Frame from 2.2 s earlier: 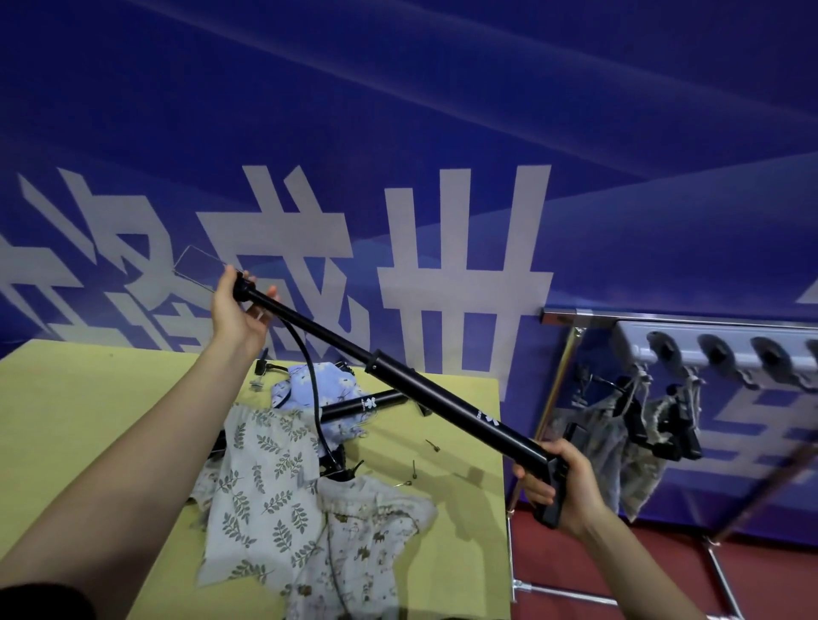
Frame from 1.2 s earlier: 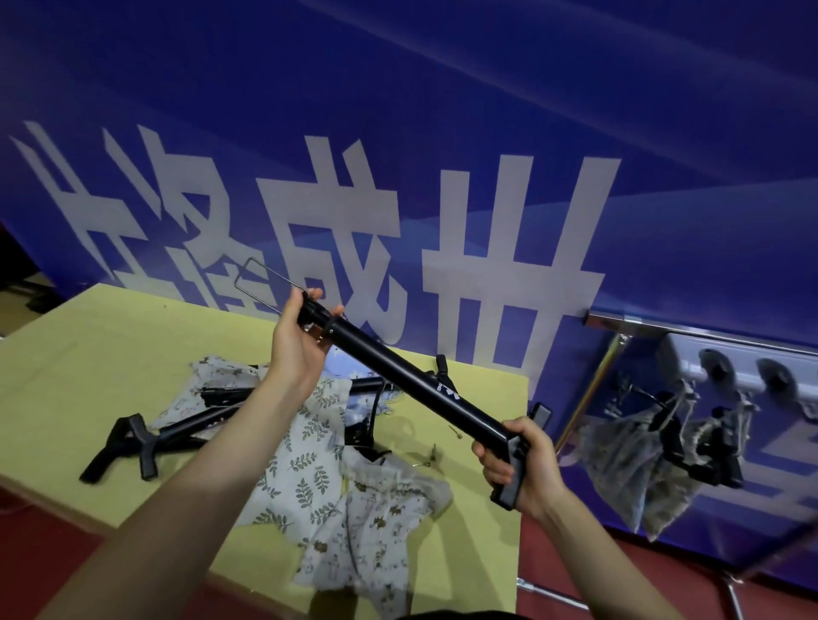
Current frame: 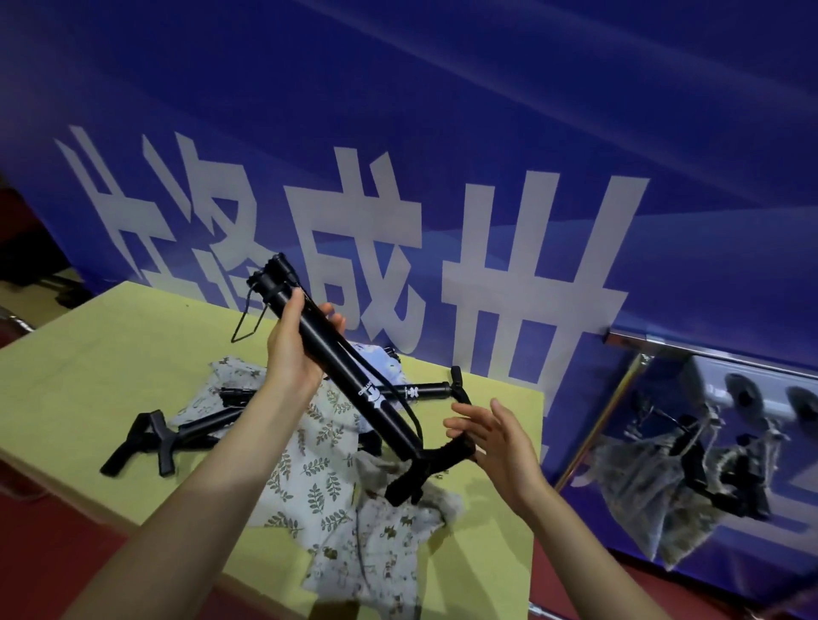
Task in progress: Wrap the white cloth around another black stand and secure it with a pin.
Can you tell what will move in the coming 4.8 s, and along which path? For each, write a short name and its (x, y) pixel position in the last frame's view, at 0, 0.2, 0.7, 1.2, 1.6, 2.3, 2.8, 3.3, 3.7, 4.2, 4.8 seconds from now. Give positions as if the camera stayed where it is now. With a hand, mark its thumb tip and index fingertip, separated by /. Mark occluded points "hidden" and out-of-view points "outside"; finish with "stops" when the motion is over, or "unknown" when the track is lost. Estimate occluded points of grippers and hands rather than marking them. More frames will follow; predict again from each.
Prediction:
black hand pump: (351, 377) (349, 374) (304, 409) (334, 409) (333, 394) (344, 373) (362, 377) (389, 381) (386, 403) (395, 403) (397, 418)
left hand: (304, 291)/(324, 302) (293, 277)/(318, 295) (278, 304)/(284, 321) (278, 320)/(297, 342) (272, 321)/(288, 341) (285, 301)/(307, 313) (309, 303)/(329, 315) (316, 325)/(340, 347) (279, 337)/(305, 357) (309, 327)/(336, 330) (345, 304)/(361, 312)
right hand: (481, 400)/(449, 410) (426, 394)/(415, 386) (413, 391)/(404, 410) (404, 430)/(387, 427) (418, 448)/(415, 443) (430, 440)/(415, 456) (439, 451)/(424, 465) (466, 419)/(445, 424) (475, 429)/(455, 442) (467, 432)/(455, 455) (449, 464)/(444, 496)

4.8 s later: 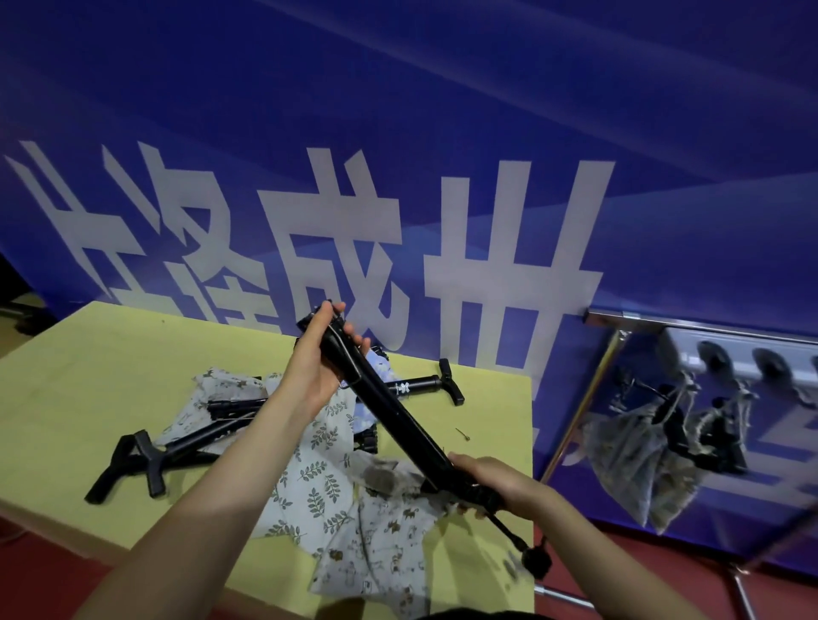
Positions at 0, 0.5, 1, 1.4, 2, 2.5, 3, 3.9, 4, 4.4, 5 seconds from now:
black hand pump: (392, 412) (382, 402) (428, 418) (469, 450) (480, 451) (471, 444) (481, 451) (444, 424) (433, 415) (427, 411) (418, 402)
white drawstring bag with small brown print: (377, 531) (377, 531) (377, 531) (377, 531) (389, 518) (385, 499) (365, 469) (378, 538) (381, 530) (382, 513) (390, 445)
left hand: (333, 303)/(349, 310) (329, 315)/(339, 329) (368, 355)/(379, 361) (376, 432)/(380, 447) (372, 465)/(369, 476) (377, 422)/(390, 427) (400, 402)/(408, 405) (400, 438)/(401, 443) (394, 433)/(400, 431) (388, 427)/(394, 423) (393, 390)/(399, 407)
right hand: (447, 453)/(445, 485) (396, 420)/(397, 411) (408, 397)/(399, 396) (434, 429)/(434, 441) (438, 438)/(447, 450) (439, 434)/(442, 443) (431, 452)/(432, 453) (404, 464)/(411, 426) (402, 446)/(407, 411) (474, 353)/(465, 362) (442, 361)/(445, 362)

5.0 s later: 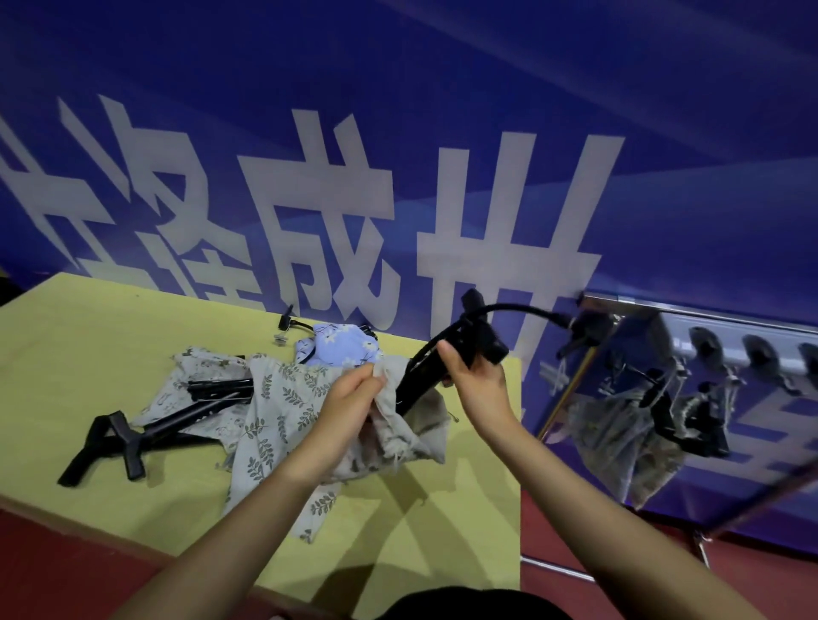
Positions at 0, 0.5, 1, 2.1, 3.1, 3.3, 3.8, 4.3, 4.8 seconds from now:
black hand pump: (412, 387) (402, 420) (397, 443) (399, 448) (400, 428) (399, 427) (407, 420) (403, 414) (405, 407)
white drawstring bag with small brown print: (383, 435) (382, 463) (395, 497) (420, 508) (405, 476) (404, 476) (408, 468) (407, 474) (398, 458)
left hand: (386, 375)/(391, 392) (360, 358)/(384, 357) (369, 352)/(392, 371) (374, 398)/(381, 409) (389, 385)/(397, 373) (390, 385)/(402, 374) (334, 364)/(354, 390) (389, 439)/(392, 446) (354, 394)/(362, 394)
right hand: (438, 345)/(440, 346) (396, 397)/(408, 375) (401, 388)/(385, 398) (414, 423)/(422, 420) (455, 363)/(440, 363) (433, 371)/(431, 363) (437, 363)/(443, 365) (433, 361)/(440, 364) (443, 367)/(444, 363)

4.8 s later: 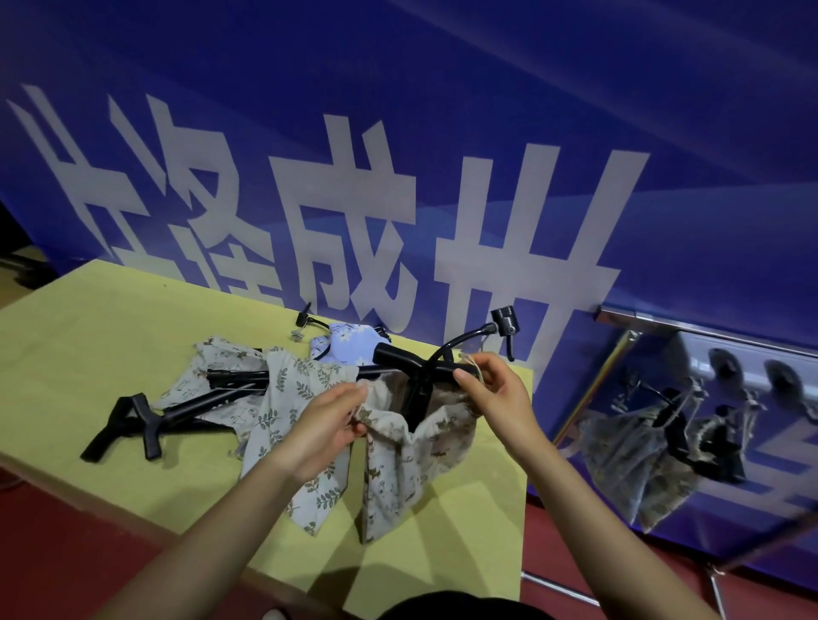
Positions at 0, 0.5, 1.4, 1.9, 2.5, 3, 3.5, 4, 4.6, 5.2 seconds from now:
black hand pump: (415, 407) (417, 386) (417, 385) (411, 396) (419, 387) (410, 368) (411, 418) (421, 437) (517, 467) (724, 511)
white drawstring bag with small brown print: (406, 454) (405, 440) (408, 430) (406, 444) (418, 442) (399, 423) (433, 466) (425, 455) (492, 471) (727, 502)
left hand: (367, 390)/(374, 391) (356, 344)/(360, 325) (378, 346)/(394, 316) (401, 378)/(403, 320) (415, 373)/(425, 329) (387, 335)/(380, 285) (395, 360)/(391, 314) (403, 359)/(411, 344) (526, 367)/(527, 372) outside
right hand: (455, 370)/(456, 367) (454, 377)/(447, 362) (443, 378)/(435, 361) (429, 373)/(429, 367) (474, 326)/(457, 324) (441, 343)/(455, 357) (411, 362)/(414, 374) (400, 347)/(400, 356) (532, 363)/(540, 381) outside

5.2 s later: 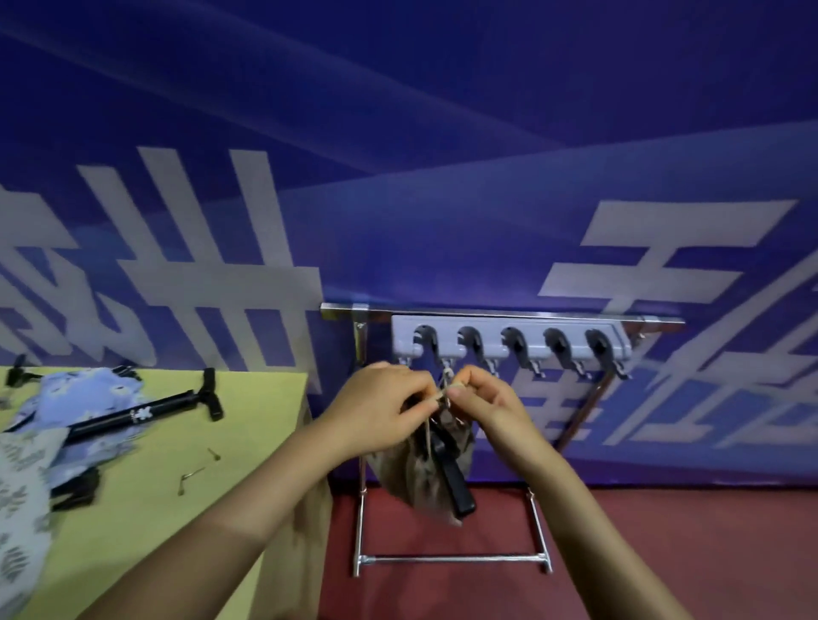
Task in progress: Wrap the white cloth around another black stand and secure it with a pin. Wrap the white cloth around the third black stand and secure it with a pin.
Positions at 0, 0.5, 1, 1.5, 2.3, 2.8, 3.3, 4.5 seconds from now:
black hand pump: (447, 470) (494, 442) (494, 419) (485, 415) (479, 413) stops
white drawstring bag with small brown print: (415, 473) (475, 493) (484, 464) (464, 438) (472, 437) stops
white drawstring bag with green leaf print: (19, 511) (19, 511) (19, 511) (19, 511) (19, 511) (19, 511) (21, 535) (51, 481)
left hand: (439, 398)/(428, 405) (498, 389)/(496, 397) (492, 365)/(485, 372) (490, 372)/(482, 379) (293, 389)/(305, 382) outside outside outside
right hand: (445, 389)/(454, 398) (514, 390)/(513, 397) (506, 366)/(505, 377) (497, 376)/(497, 387) (345, 385)/(339, 391) (131, 469)/(107, 481) (27, 570)/(12, 579) (58, 419)/(35, 432)

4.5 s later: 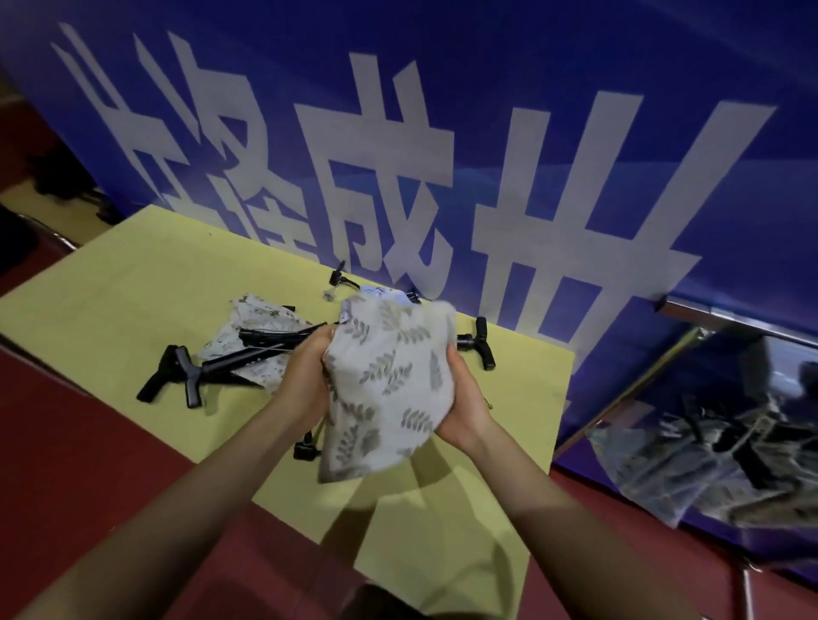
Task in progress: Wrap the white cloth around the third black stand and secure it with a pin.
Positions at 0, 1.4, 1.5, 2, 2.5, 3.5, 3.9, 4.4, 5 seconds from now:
white drawstring bag with green leaf print: (386, 381) (335, 331) (344, 319) (336, 327) (362, 354) (338, 367) (368, 391) (378, 393) (354, 385)
left hand: (341, 333)/(363, 333) (310, 269)/(325, 273) (313, 257)/(326, 261) (310, 280)/(328, 290) (310, 312)/(316, 322) (326, 296)/(333, 310) (372, 315)/(382, 333) (378, 316)/(388, 331) (340, 317)/(360, 335)
right hand: (441, 347)/(412, 348) (360, 318)/(356, 311) (363, 339)/(357, 336) (373, 310)/(383, 302) (398, 325)/(379, 319) (438, 426)/(433, 431) (463, 422)/(467, 426) (458, 431)/(460, 436) (360, 364)/(358, 377)

